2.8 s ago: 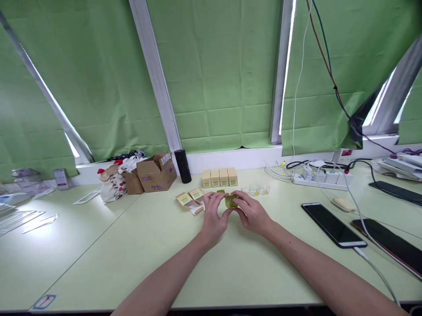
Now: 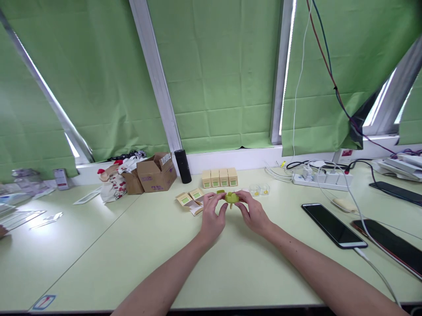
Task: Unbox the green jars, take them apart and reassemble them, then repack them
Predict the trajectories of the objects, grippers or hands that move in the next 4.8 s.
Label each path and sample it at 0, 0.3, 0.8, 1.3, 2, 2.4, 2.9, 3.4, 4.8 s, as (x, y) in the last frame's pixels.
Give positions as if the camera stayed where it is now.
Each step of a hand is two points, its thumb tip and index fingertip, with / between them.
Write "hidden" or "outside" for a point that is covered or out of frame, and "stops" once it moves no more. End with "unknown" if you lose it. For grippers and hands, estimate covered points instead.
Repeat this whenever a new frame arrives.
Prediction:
white cylindrical insert: (244, 191) (244, 191) (244, 191) (244, 191) (244, 191) (244, 191) (244, 191) (242, 191) (237, 198)
right hand: (237, 203)/(233, 195) (238, 202)/(236, 193) (235, 207)/(234, 195) (235, 210)/(232, 198) (238, 207)/(235, 197) (247, 197)/(244, 192) (249, 194)/(245, 188) (248, 194)/(245, 191) (236, 202)/(237, 196)

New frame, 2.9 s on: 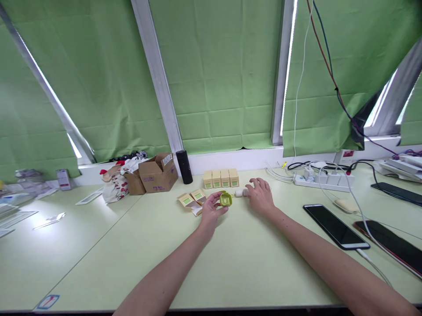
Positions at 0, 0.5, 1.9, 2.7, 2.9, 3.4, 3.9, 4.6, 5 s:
green jar lid with loop handle: (226, 200) (226, 200) (225, 198) (226, 202) (226, 202) (229, 204) (230, 204) (232, 205) (234, 205)
white cylindrical insert: (245, 192) (244, 192) (239, 198) (240, 197) (240, 197) (237, 201) stops
left hand: (228, 208)/(222, 195) (228, 209)/(222, 195) (228, 207)/(220, 195) (227, 209)/(222, 197) (226, 210)/(222, 198) (229, 211)/(228, 198) (229, 213)/(229, 199) stops
right hand: (251, 195)/(247, 189) (249, 194)/(246, 192) (238, 203)/(239, 196) (239, 201)/(239, 193) (239, 198)/(240, 194) (236, 200)/(235, 199) stops

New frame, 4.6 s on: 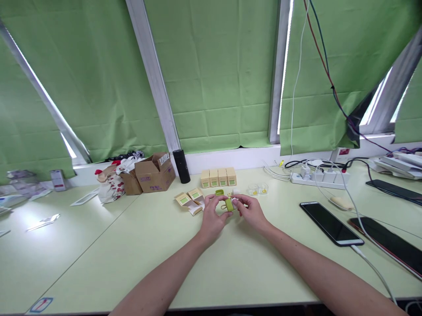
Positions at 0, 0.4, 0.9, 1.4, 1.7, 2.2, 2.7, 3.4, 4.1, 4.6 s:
green jar lid with loop handle: (229, 205) (230, 204) (230, 200) (226, 196) (226, 201) stops
left hand: (229, 213)/(228, 200) (231, 212)/(229, 199) (227, 206)/(227, 192) (228, 202)/(226, 190) (230, 205)/(230, 193) (229, 203)/(230, 194) (229, 203)/(230, 194) (230, 202)/(230, 193) (234, 207)/(231, 193) (234, 205)/(232, 194)
right hand: (232, 200)/(230, 199) (233, 199)/(230, 200) (233, 197)/(232, 197) (230, 204)/(234, 201) (233, 207)/(226, 197) stops

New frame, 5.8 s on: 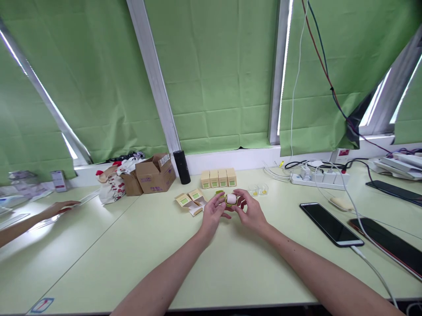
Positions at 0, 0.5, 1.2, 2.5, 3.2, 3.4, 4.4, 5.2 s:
green jar lid with loop handle: (228, 203) (231, 199) (230, 203) (222, 194) (220, 193) (219, 193) (218, 193) (222, 195)
white cylindrical insert: (231, 199) (233, 195) hidden (226, 199) (223, 198) (222, 196) (222, 196) (225, 199)
clear jar body with yellow piece: (263, 190) (263, 190) (263, 190) (263, 190) (263, 185) (249, 186) (235, 199) (233, 204)
left hand: (227, 202)/(225, 193) (223, 205)/(224, 193) (225, 208)/(231, 198) (220, 194)/(225, 200) (218, 194)/(224, 198) (216, 193)/(222, 197) (216, 193)/(221, 196) (220, 195)/(224, 201)
right hand: (234, 205)/(233, 193) (234, 199)/(235, 193) (234, 197)/(231, 202) (269, 192)/(266, 185) (263, 184)/(263, 183) (253, 185)/(254, 181) (237, 201)/(236, 193) (231, 203)/(232, 197)

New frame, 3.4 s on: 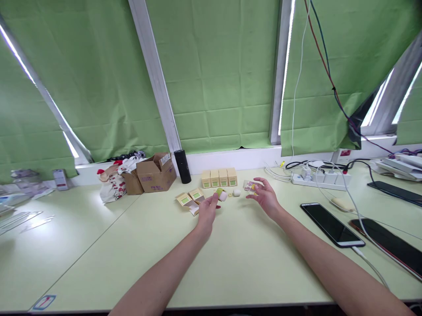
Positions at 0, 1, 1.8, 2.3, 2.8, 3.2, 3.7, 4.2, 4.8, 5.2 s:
green jar lid with loop handle: (220, 192) (218, 192) (222, 194) (224, 195) (225, 197) (227, 198) (228, 199) (229, 201) (229, 198) (230, 198)
white cylindrical insert: (223, 196) (222, 196) (226, 199) (227, 201) (228, 201) (230, 203) (230, 204) hidden hidden hidden
clear jar body with yellow piece: (250, 186) (236, 198) (234, 204) stops
left hand: (217, 193)/(223, 197) (217, 192)/(222, 196) (221, 194)/(225, 200) (224, 196)/(226, 200) (225, 196)/(227, 201) (227, 198)/(227, 201) (227, 200)/(228, 201) (228, 200)/(227, 198) (229, 202)/(225, 195) (232, 208)/(227, 196)
right hand: (254, 185)/(255, 181) (237, 201)/(237, 192) (231, 202)/(233, 196) (237, 198)/(234, 196) (236, 199)/(233, 197) (233, 204)/(233, 197) (231, 207)/(231, 195) (230, 209)/(230, 196) (232, 205)/(233, 193) (232, 203)/(232, 194)

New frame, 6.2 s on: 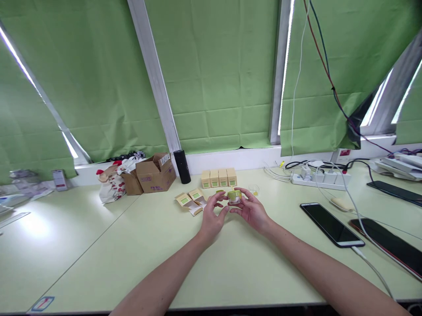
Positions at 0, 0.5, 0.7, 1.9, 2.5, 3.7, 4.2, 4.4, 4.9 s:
green jar lid with loop handle: (233, 195) (237, 193) (235, 194) (228, 199) (229, 203) (230, 209) stops
clear jar body with yellow piece: (234, 201) (238, 199) (237, 199) (233, 203) (230, 210) (231, 216) stops
left hand: (229, 206)/(225, 193) (229, 206)/(227, 195) (229, 206)/(227, 195) (231, 205)/(226, 193) (230, 210)/(227, 198) (224, 202)/(222, 197) (186, 199)/(176, 205) (193, 204)/(182, 210) (181, 208)/(177, 208)
right hand: (240, 196)/(236, 190) (243, 194)/(238, 191) (242, 194)/(238, 189) (231, 207)/(237, 189) (246, 191)/(245, 189) (244, 193)/(243, 191) stops

